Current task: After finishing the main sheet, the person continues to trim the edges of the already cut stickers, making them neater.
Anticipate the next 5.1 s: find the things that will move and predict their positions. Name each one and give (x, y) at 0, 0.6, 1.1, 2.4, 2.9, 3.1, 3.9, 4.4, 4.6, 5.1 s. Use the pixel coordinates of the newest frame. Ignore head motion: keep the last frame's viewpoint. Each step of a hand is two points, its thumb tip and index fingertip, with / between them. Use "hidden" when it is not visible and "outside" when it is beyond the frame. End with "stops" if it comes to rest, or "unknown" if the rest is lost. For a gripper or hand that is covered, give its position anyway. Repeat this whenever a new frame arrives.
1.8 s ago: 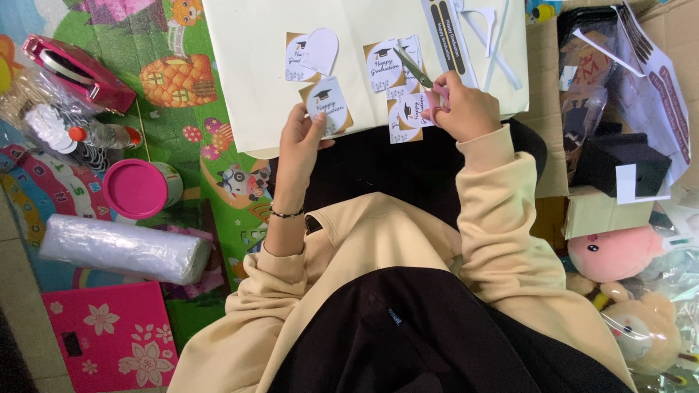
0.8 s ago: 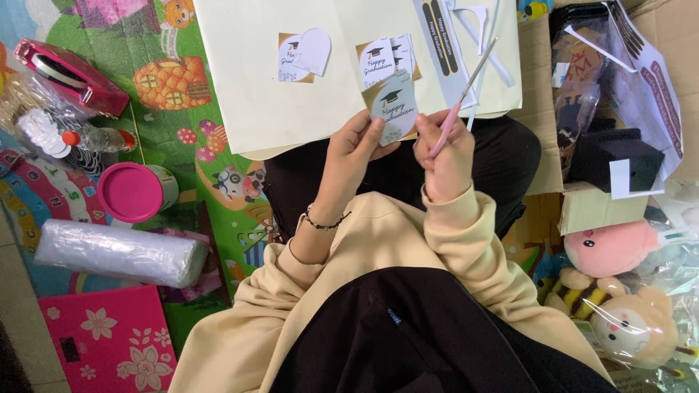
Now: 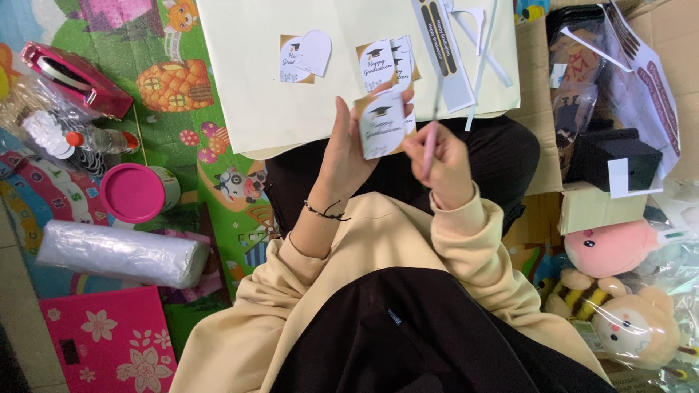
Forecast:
pink-handled scissors: (433, 127) (408, 128) (401, 142) (494, 125) (419, 124) (403, 125) (375, 101) (363, 102) (366, 104) (386, 107)
Happy Graduation sticker: (381, 123) (363, 123) (362, 145) (363, 66) (359, 76) (358, 81) (351, 100) (345, 95) (335, 90) (332, 81)
Happy Graduation sticker: hidden hidden hidden (457, 99) (381, 116) (372, 118) hidden hidden hidden hidden
left hand: (338, 96)/(392, 82) (333, 93)/(374, 77) (336, 120)/(366, 113) (366, 80)/(348, 46) (356, 103)/(361, 96) (353, 108)/(346, 90) (337, 103)/(340, 87) (336, 101)/(321, 70) (337, 95)/(308, 61) (330, 90)/(305, 57)
right hand: (406, 141)/(412, 143) (384, 145)/(408, 148) (380, 159)/(388, 160) (467, 122)/(468, 138) (397, 132)/(406, 139) (385, 136)/(394, 141) (353, 115)/(365, 84) (347, 120)/(362, 91) (347, 119)/(361, 82) (367, 110)/(375, 86)

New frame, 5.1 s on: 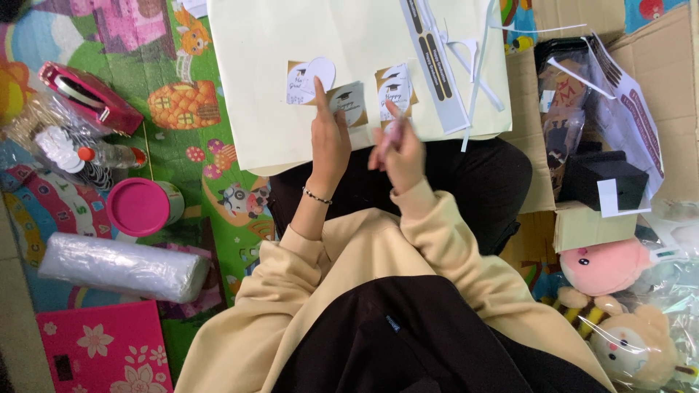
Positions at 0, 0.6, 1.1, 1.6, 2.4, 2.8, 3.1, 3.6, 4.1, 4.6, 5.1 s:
pink-handled scissors: (394, 129) (445, 147) (487, 134) (420, 176) (428, 195) stops
Happy Graduation sticker: (347, 105) (363, 116) (363, 108) stops
Happy Graduation sticker: (394, 96) (404, 105) (395, 147) (340, 108) (354, 124) (388, 136) stops
Happy Graduation sticker: (403, 139) (403, 144) (431, 170) (382, 83) (408, 91) (447, 112) (453, 117) stops
left hand: (341, 112)/(319, 82) (360, 116)/(335, 87) (394, 153)/(380, 112) (347, 117)/(310, 82) (362, 129)/(352, 123) (392, 148)/(384, 145) (396, 154)/(390, 149) stops
right hand: (376, 131)/(384, 109) (418, 157)/(437, 159) (455, 162)/(485, 141) (408, 189)/(406, 179) (418, 222)/(408, 210) stops

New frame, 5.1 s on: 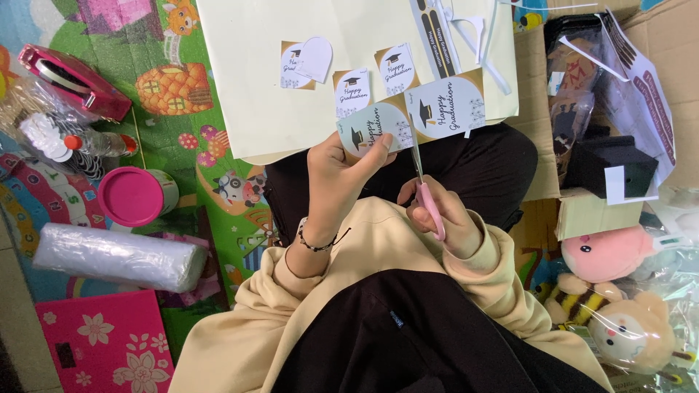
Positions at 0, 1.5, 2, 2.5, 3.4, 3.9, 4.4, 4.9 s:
pink-handled scissors: (421, 180) (419, 181) (418, 180) (420, 182) (418, 171) (415, 164) (398, 137) (388, 131)
Happy Graduation sticker: (375, 128) (375, 126) (375, 127) (378, 131) (379, 132) (377, 125) (366, 105) (359, 103)
Happy Graduation sticker: (446, 106) (444, 106) (443, 107) (452, 117) (444, 114) (433, 106) (411, 92) (398, 92)
left hand: (389, 140)/(382, 137) (388, 141)/(381, 138) (389, 141)/(381, 140) (395, 143)/(387, 143) (393, 146)/(385, 145) (394, 137)/(385, 137) (381, 109)/(372, 108) (370, 107)/(361, 104)
right hand: (413, 210)/(401, 202) (409, 207)/(404, 204) (407, 207)/(403, 203) (408, 206)/(404, 202) (408, 195)/(405, 193) (404, 185)/(403, 184) (392, 146)/(393, 153) (382, 136)/(384, 144)

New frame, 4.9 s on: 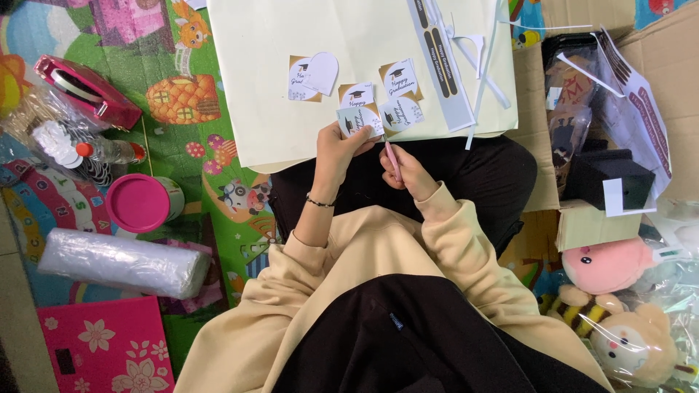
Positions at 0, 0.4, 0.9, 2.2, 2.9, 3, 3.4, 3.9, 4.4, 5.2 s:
pink-handled scissors: (389, 148) (424, 137) (396, 84) (444, 104) (435, 77) (398, 71) (364, 79) (412, 195) (426, 197) (470, 149)
Happy Graduation sticker: (360, 122) (367, 146) hidden hidden (309, 109) (260, 108) (279, 111) (364, 124) (389, 139) (395, 170)
Happy Graduation sticker: (401, 114) (401, 114) (398, 110) (413, 118) (405, 89) (380, 97) (346, 103) (351, 98) stops
left hand: (371, 127)/(363, 122) (365, 153)/(362, 143) (355, 122)/(343, 102) (394, 130)/(377, 103) (302, 114)/(300, 112) (257, 111)/(254, 109) (287, 121)/(270, 99) (374, 142)/(364, 119) (401, 153)/(395, 127) (396, 177)/(384, 110)
right hand: (382, 154)/(384, 161) (398, 149)/(403, 128) (407, 96)/(415, 97) (420, 117)/(434, 112) (410, 90)/(424, 100) (384, 92)/(400, 99) (358, 102)/(374, 105) (400, 214)/(399, 217) (413, 223)/(411, 224) (443, 172)/(434, 160)

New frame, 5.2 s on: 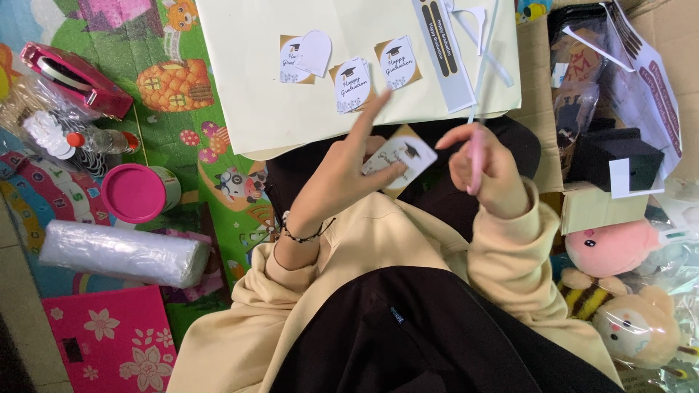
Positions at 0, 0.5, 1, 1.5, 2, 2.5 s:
pink-handled scissors: (477, 136) (479, 107) (428, 184) (431, 185) (431, 190) (431, 194)
Happy Graduation sticker: (399, 160) (414, 154) (388, 114) (393, 132) (394, 136) (394, 141)
left hand: (400, 168)/(387, 96) (409, 178)/(391, 95) (392, 139)/(391, 107) (395, 155)/(395, 123) (393, 161)/(394, 128) (395, 166)/(397, 132)
right hand: (449, 161)/(439, 148) (439, 130)/(445, 134) (418, 205)/(409, 202) (424, 213)/(413, 211) (421, 220)/(416, 219) (420, 222)/(420, 223)

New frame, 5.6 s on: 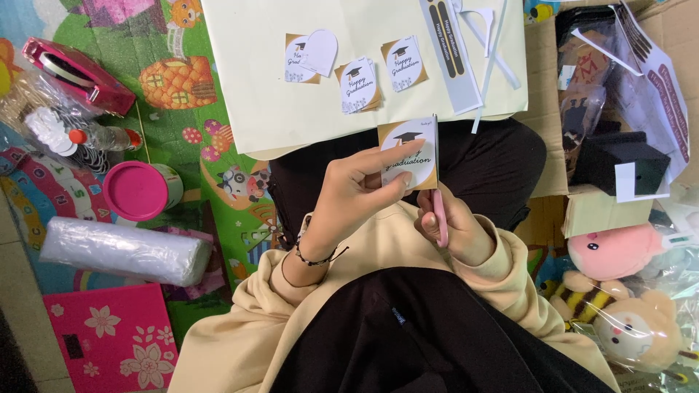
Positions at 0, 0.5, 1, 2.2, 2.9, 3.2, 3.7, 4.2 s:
right hand: (416, 208)/(417, 212) (416, 189)/(421, 193) (427, 207)/(415, 199) (420, 214)/(419, 219) stops

